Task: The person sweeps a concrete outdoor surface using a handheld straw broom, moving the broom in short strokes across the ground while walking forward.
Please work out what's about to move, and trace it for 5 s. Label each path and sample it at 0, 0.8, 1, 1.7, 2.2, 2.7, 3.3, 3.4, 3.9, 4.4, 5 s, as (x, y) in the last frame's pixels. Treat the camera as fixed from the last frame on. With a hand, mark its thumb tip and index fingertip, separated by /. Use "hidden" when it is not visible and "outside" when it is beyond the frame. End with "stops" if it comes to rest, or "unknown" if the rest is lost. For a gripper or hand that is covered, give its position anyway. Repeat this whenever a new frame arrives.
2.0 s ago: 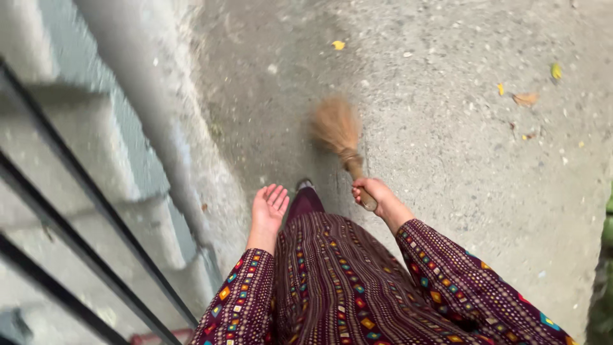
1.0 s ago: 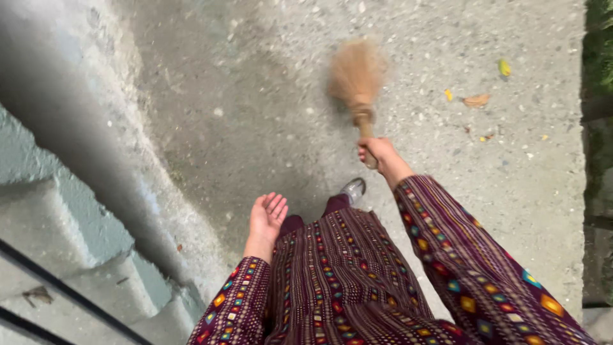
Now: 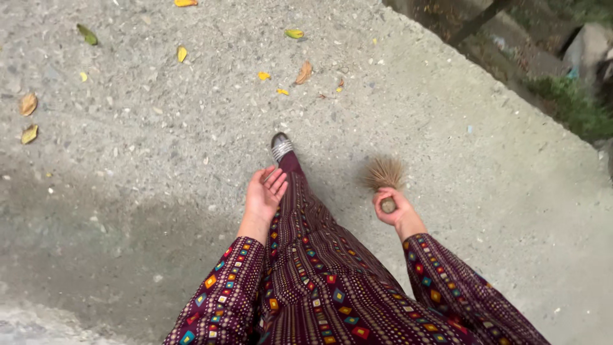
straw hand broom: (386, 182) (310, 7) (320, 25) (261, 41) outside (242, 47) outside outside outside outside outside
orange-yellow leaf: (186, 3) (186, 3) (186, 3) (186, 3) (186, 3) (186, 3) (186, 3) outside outside hidden hidden
left hand: (262, 171)/(273, 168) (239, 92)/(250, 93) (239, 90)/(250, 90) (299, 101)/(306, 100) (291, 94)/(298, 90) (263, 96)/(269, 91) outside outside (205, 25)/(212, 19) outside (128, 17)/(137, 12)
right hand: (380, 187)/(385, 192) (313, 56)/(318, 58) (314, 40)/(321, 40) (323, 50)/(327, 46) outside (295, 45)/(296, 43) outside outside outside outside outside

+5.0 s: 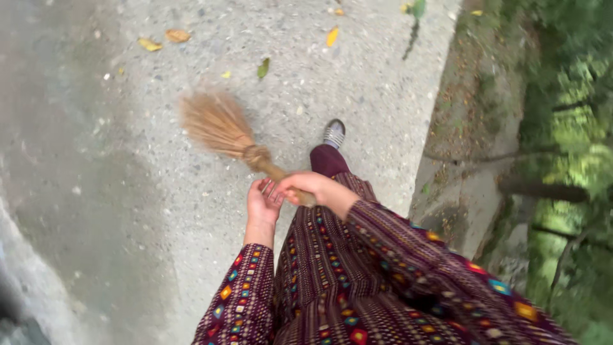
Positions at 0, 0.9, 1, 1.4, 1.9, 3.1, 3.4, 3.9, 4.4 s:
straw hand broom: (245, 148) (322, 34) (268, 54) (173, 105) (184, 29) outside outside outside outside
left hand: (259, 180)/(268, 180) (255, 135)/(265, 132) (245, 140)/(256, 136) (188, 138)/(199, 134) (138, 122)/(152, 116) (140, 61)/(152, 56) (124, 40)/(138, 36) (66, 10)/(84, 11) (72, 9)/(91, 12)
right hand: (280, 189)/(284, 188) (335, 97)/(338, 95) (303, 110)/(305, 107) (221, 121)/(227, 118) (182, 83)/(187, 80) outside outside outside outside

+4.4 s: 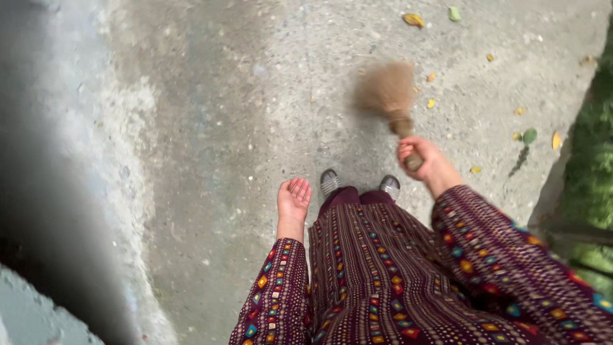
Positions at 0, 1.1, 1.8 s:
straw hand broom: (395, 111) (559, 157) (525, 175)
left hand: (288, 180)/(297, 178) (401, 164)/(407, 166) (455, 163)/(458, 167)
right hand: (399, 141)/(404, 143) (512, 194)/(515, 196) (546, 211)/(548, 213)

